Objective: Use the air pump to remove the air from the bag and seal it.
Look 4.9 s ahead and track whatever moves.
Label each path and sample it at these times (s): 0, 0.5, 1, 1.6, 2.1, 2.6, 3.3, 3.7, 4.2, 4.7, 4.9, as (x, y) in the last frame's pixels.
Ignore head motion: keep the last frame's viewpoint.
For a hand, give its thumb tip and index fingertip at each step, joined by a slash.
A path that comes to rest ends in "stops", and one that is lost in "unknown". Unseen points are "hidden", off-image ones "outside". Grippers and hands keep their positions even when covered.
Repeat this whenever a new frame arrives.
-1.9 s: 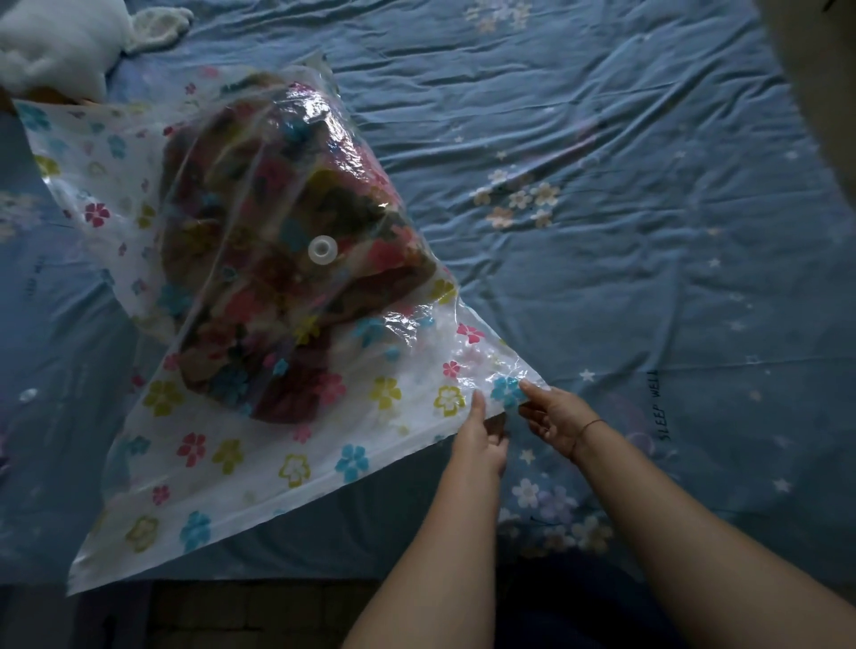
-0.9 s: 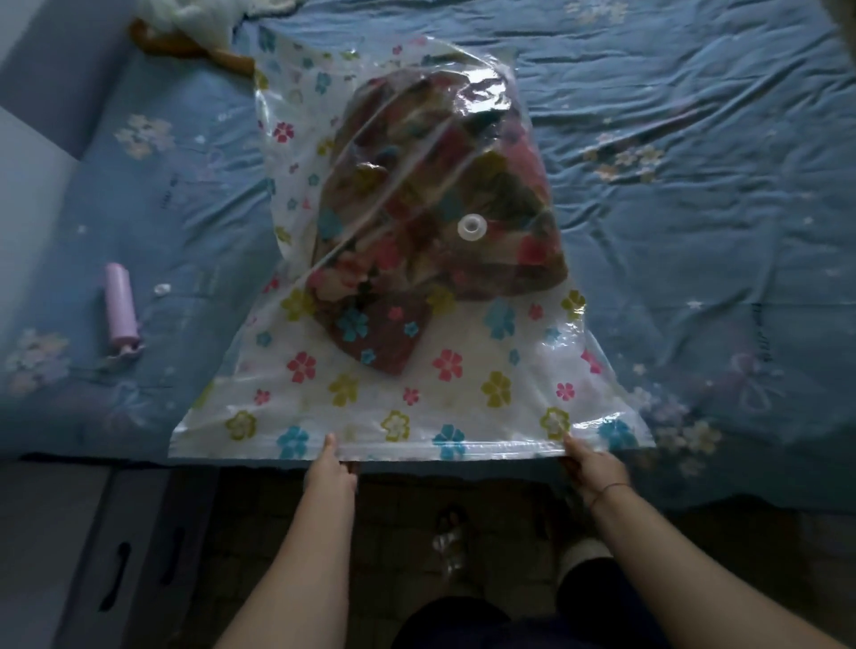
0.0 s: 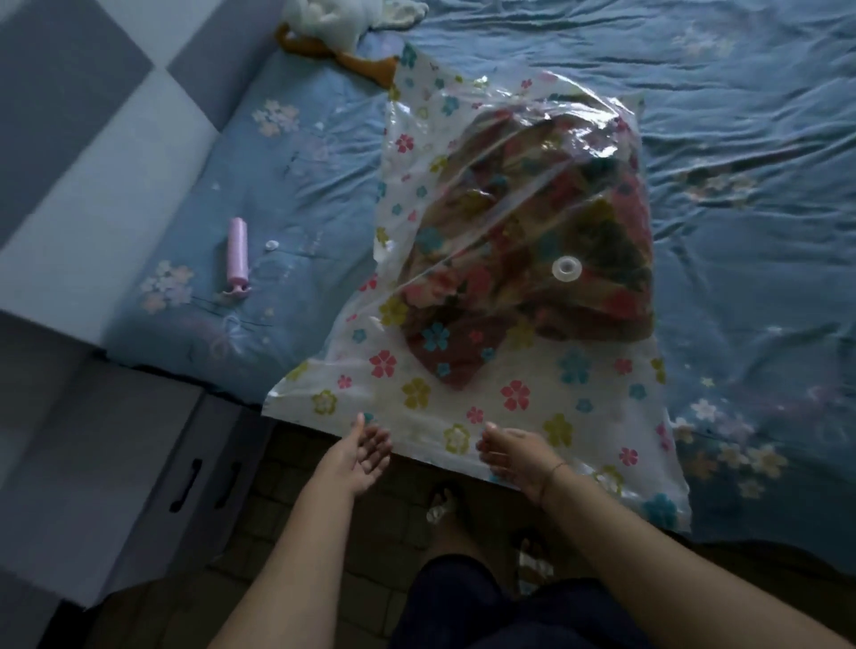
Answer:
pink hand air pump: (237, 256) (237, 256) (237, 256) (226, 255) (319, 230) (602, 296) (585, 268) (596, 274) (598, 244) (601, 212) (603, 212)
left hand: (366, 414)/(383, 430) (217, 293)/(227, 303) (204, 273)/(221, 288) (227, 254)/(237, 260) (306, 208)/(326, 224) (503, 270)/(506, 286) (547, 245)/(545, 268) (588, 263)/(593, 302) (574, 279)/(576, 246) (601, 233)/(614, 215) (600, 229)/(607, 208)
right hand: (484, 424)/(480, 437) (271, 285)/(286, 284) (237, 281)/(245, 293) (239, 282)/(243, 276) (317, 241)/(327, 245) (607, 322)/(635, 322) (587, 279)/(620, 276) (578, 268)/(619, 263) (587, 239)/(617, 217) (606, 197)/(613, 190) (592, 194)/(614, 182)

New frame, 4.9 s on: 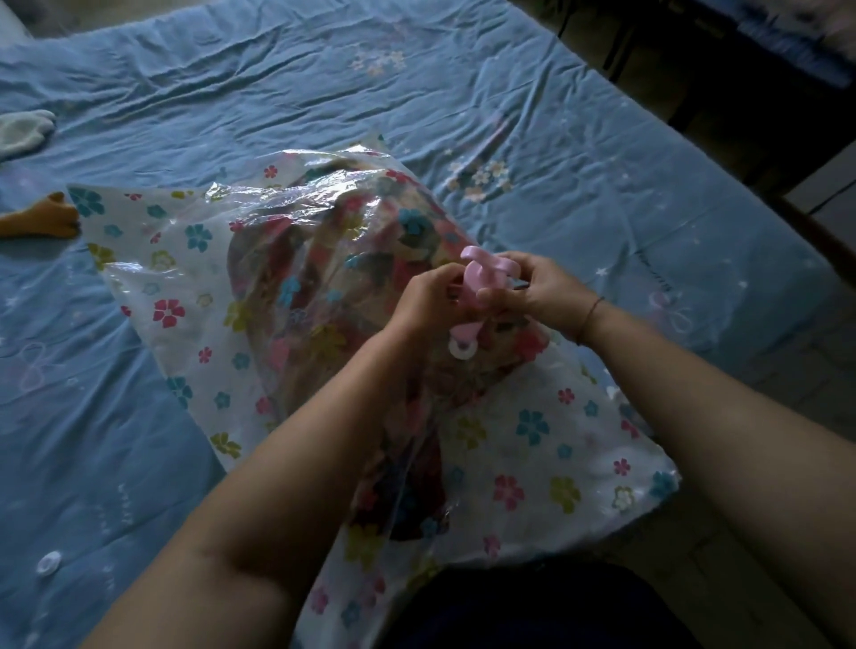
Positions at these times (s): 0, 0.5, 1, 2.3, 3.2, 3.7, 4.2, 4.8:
pink hand air pump: (477, 292) (491, 320) (492, 351) (485, 336) (499, 323) (497, 327) (519, 300) (551, 307)
left hand: (486, 309)/(473, 281) (492, 339)/(479, 315) (484, 358)/(482, 333) (412, 382)/(384, 339) (511, 339)/(501, 306) (510, 351)/(496, 315) (491, 368)/(457, 291) (588, 326)/(560, 279)
right hand: (474, 293)/(473, 262) (495, 336)/(489, 293) (496, 375)/(487, 330) (485, 338)/(503, 322) (504, 352)/(514, 282) (485, 346)/(501, 306) (516, 281)/(563, 270) (551, 297)/(571, 276)

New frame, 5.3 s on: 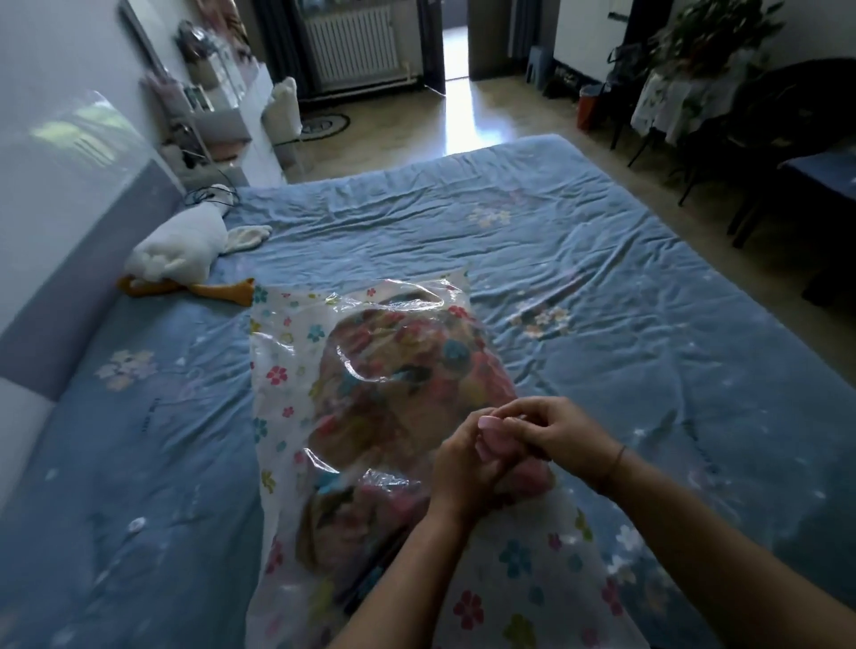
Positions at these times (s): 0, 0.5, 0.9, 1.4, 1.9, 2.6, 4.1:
pink hand air pump: (496, 438) (488, 436) (479, 417) (488, 399) (488, 401) (493, 412) (491, 405)
left hand: (525, 445)/(508, 415) (524, 445)/(503, 409) (508, 438)/(490, 404) (512, 420)/(498, 388) (510, 424)/(496, 388) (517, 425)/(505, 393) (513, 426)/(501, 394)
right hand: (493, 423)/(487, 422) (482, 422)/(477, 420) (491, 370)/(472, 367) (506, 345)/(492, 339) (509, 323)/(507, 363) (497, 391)/(516, 423) (510, 353)/(509, 394)

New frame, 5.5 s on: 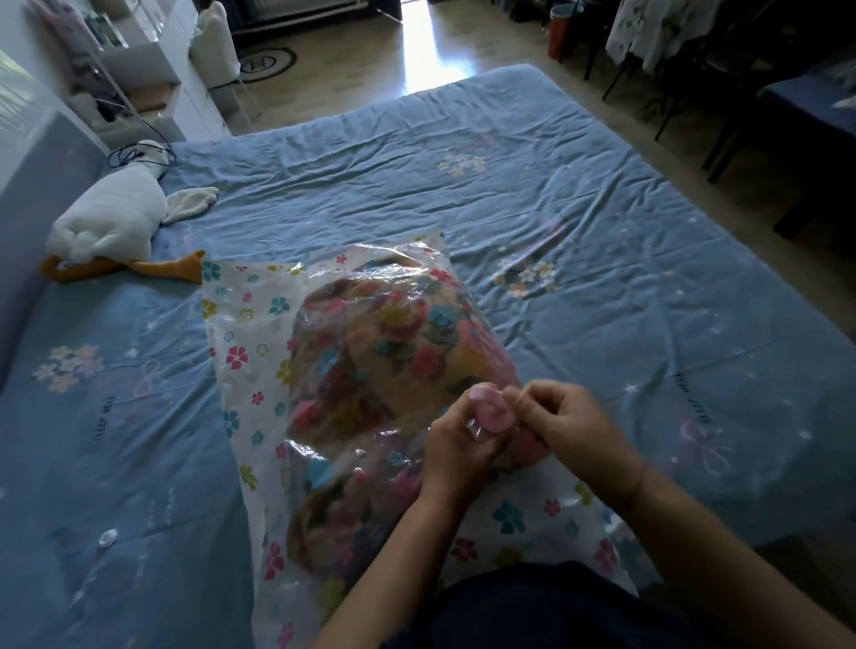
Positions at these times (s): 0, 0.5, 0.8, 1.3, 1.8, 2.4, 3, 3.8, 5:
left hand: (520, 422)/(505, 394) (520, 420)/(503, 391) (520, 426)/(503, 397) (514, 424)/(499, 394) (522, 422)/(508, 387) (512, 423)/(510, 402) (511, 420)/(497, 389) (515, 427)/(511, 394) (513, 417)/(500, 377)
right hand: (499, 385)/(519, 429) (508, 388)/(524, 423) (513, 381)/(529, 420) (502, 380)/(519, 419) (502, 379)/(531, 418) (501, 381)/(532, 421) (520, 323)/(516, 378) (493, 383)/(530, 421) (530, 309)/(556, 362)

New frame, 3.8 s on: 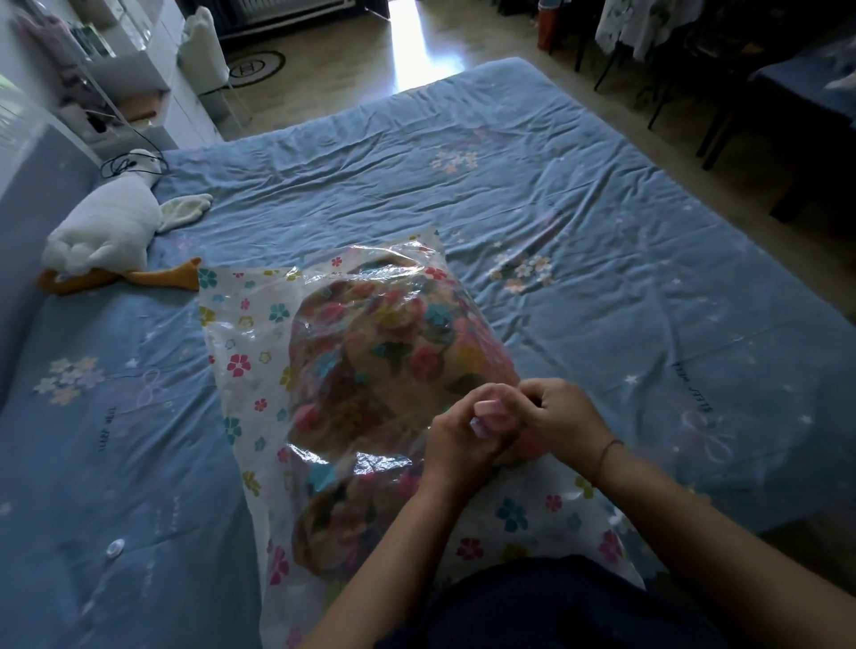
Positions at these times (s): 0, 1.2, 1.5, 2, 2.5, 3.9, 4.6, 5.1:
pink hand air pump: (494, 416) (490, 398) (494, 408) (493, 413) (498, 406) (493, 397) (491, 411) (493, 403)
left hand: (514, 423)/(508, 390) (511, 414)/(496, 374) (515, 416)/(502, 376) (515, 418)/(509, 381) (521, 413)/(510, 374) (512, 412)/(498, 371) (511, 416)/(506, 386) (511, 415)/(505, 383)
right hand: (488, 381)/(528, 417) (520, 306)/(549, 357) (490, 371)/(534, 402) (489, 377)/(531, 408) (491, 368)/(540, 400) (499, 312)/(552, 359) (487, 380)/(529, 409) (490, 376)/(528, 404)

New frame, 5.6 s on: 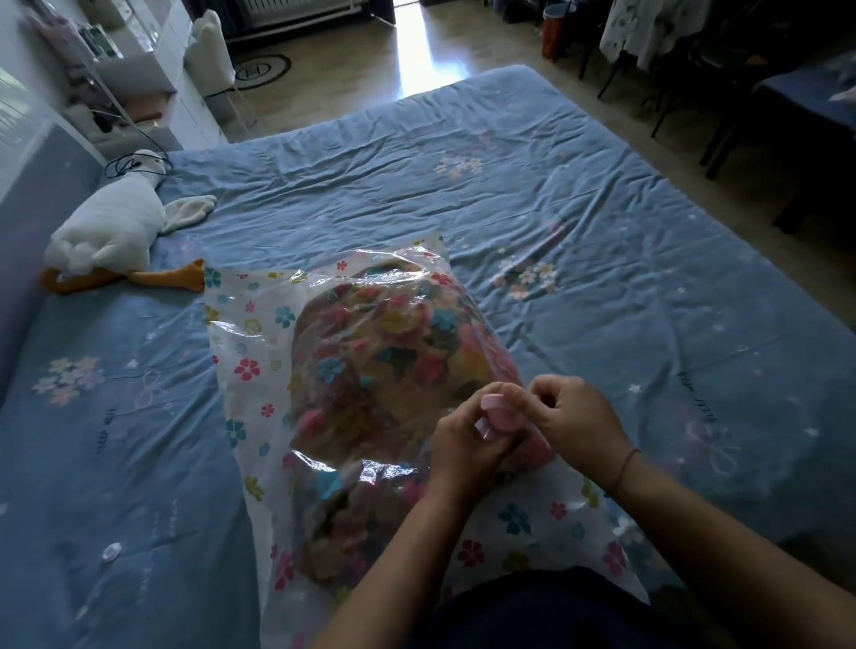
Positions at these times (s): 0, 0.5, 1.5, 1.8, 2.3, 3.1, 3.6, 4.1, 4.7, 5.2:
pink hand air pump: (502, 415) (503, 413) (501, 409) (506, 405) (506, 406) (496, 413) (486, 407) (493, 408) (495, 406) (482, 406)
left hand: (524, 423)/(514, 387) (524, 423)/(514, 385) (522, 420)/(512, 385) (523, 422)/(507, 376) (520, 423)/(507, 382) (516, 425)/(504, 398) (510, 425)/(499, 392) (516, 423)/(501, 384) (515, 419)/(489, 378) (508, 422)/(485, 375)
right hand: (501, 387)/(539, 419) (503, 381)/(546, 414) (500, 379)/(540, 410) (520, 336)/(566, 381) (522, 337)/(555, 384) (498, 366)/(537, 409) (498, 355)/(524, 407) (498, 354)/(527, 395) (528, 334)/(539, 384) (504, 328)/(513, 383)

